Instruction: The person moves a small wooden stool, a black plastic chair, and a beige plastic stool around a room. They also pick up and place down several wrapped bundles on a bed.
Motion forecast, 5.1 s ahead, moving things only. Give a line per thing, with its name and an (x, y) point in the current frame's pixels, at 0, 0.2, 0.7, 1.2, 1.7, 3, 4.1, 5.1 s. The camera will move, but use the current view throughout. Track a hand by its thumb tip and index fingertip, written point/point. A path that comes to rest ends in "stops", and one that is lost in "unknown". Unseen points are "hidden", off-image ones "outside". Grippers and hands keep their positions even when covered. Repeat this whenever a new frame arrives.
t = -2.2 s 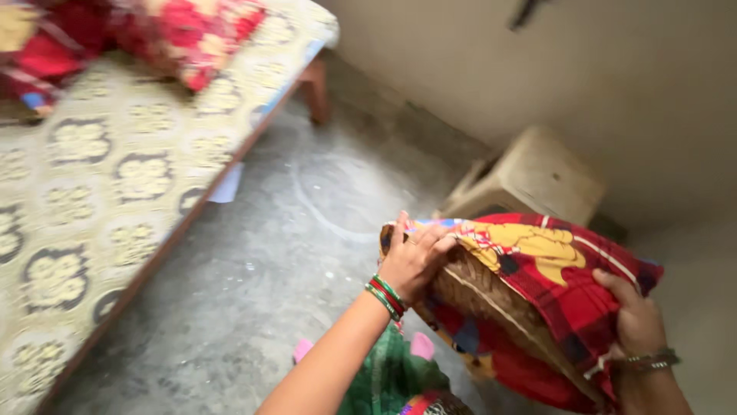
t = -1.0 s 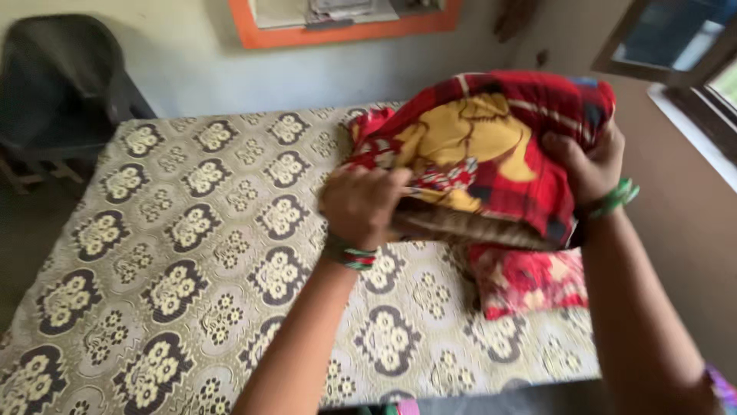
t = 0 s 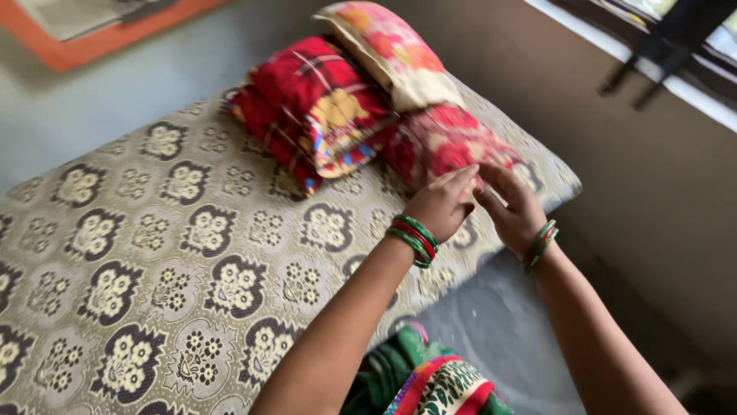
left hand: (470, 205)/(475, 164) (525, 284)/(546, 243) outside outside outside outside outside outside
right hand: (479, 194)/(481, 169) (543, 274)/(549, 244) outside outside outside outside outside outside

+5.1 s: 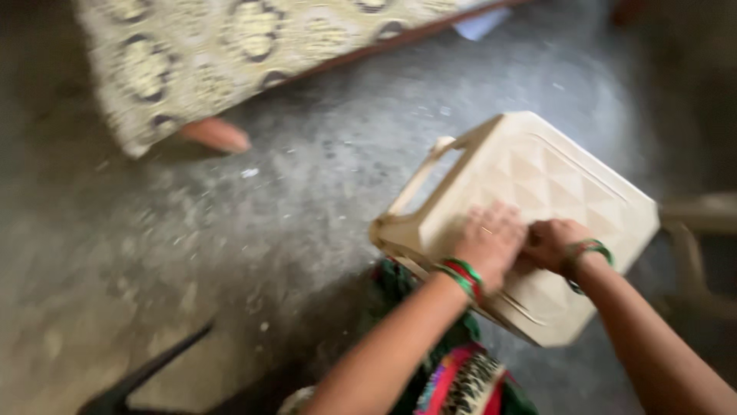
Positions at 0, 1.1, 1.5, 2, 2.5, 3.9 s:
beige plastic stool: (524, 225) (368, 233) (248, 237) (81, 233) outside outside
left hand: (502, 250)/(515, 216) (386, 316)/(366, 241) (258, 308)/(224, 246) (107, 317)/(40, 235) outside outside
right hand: (516, 253)/(533, 239) (367, 271)/(385, 253) (235, 276)/(265, 250) (97, 250)/(120, 233) outside/(1, 194) outside

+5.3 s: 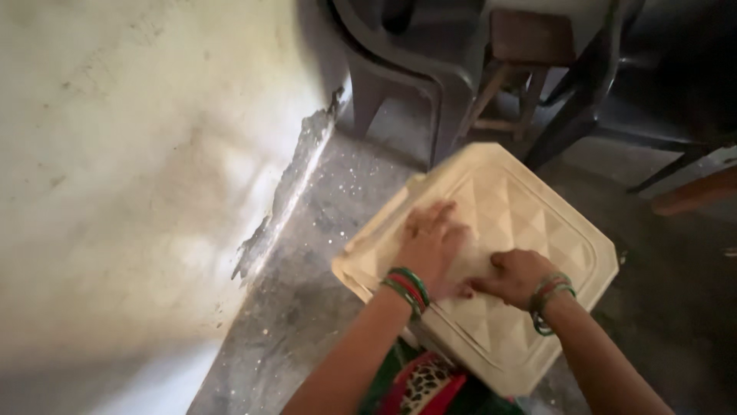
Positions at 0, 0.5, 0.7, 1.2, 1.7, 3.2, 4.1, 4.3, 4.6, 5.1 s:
beige plastic stool: (484, 265) (402, 220) (376, 199) (363, 181) (357, 186) (341, 178) (346, 162) stops
left hand: (471, 297)/(465, 226) (362, 170)/(342, 128) (335, 139)/(316, 105) (325, 143)/(311, 122) (332, 177)/(325, 158) (341, 179)/(339, 159) (417, 152)/(460, 173) (446, 170)/(500, 196) (542, 248)/(609, 275) outside
right hand: (470, 282)/(503, 287) (372, 205)/(403, 206) (346, 165)/(373, 166) (340, 148)/(353, 145) (337, 160)/(351, 158) (363, 170)/(374, 159) (524, 218)/(475, 186) (580, 262)/(522, 215) (726, 387)/(644, 306) outside

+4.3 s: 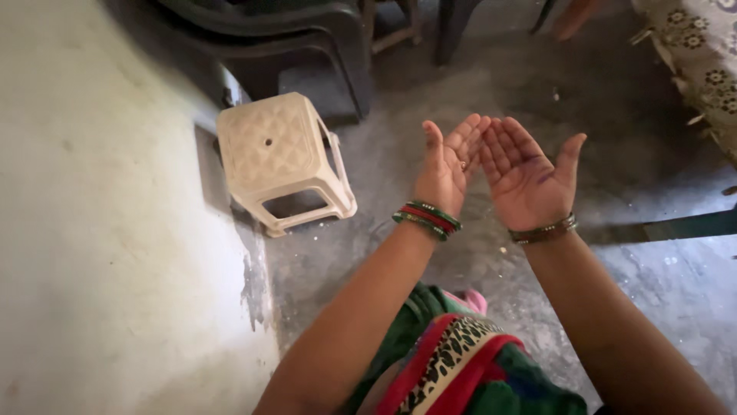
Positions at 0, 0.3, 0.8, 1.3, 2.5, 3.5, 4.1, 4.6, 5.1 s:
left hand: (422, 123)/(477, 115) (552, 143)/(609, 129) outside outside outside outside outside outside outside
right hand: (587, 134)/(509, 122) outside/(654, 139) outside outside outside outside outside outside outside

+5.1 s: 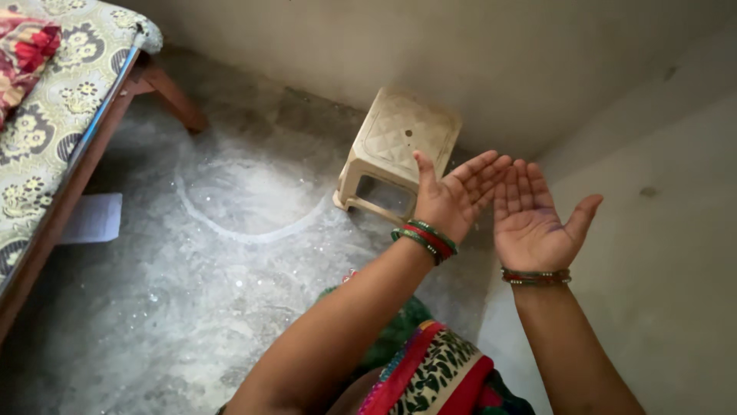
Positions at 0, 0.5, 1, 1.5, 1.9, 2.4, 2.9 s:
beige plastic stool with dark specks: (397, 150) (397, 150) (397, 150) (397, 150) (417, 157) (397, 144) (364, 161)
left hand: (410, 150)/(493, 154) (359, 120)/(420, 108) (385, 123)/(413, 132) (400, 150)/(395, 158) (400, 155)/(380, 132) (381, 170)/(345, 146) (377, 205)/(331, 201)
right hand: (602, 197)/(532, 169) (500, 103)/(450, 107) (442, 110)/(420, 124) (428, 157)/(437, 150) (443, 154)/(453, 146) (420, 137)/(437, 120) (385, 148)/(395, 116)

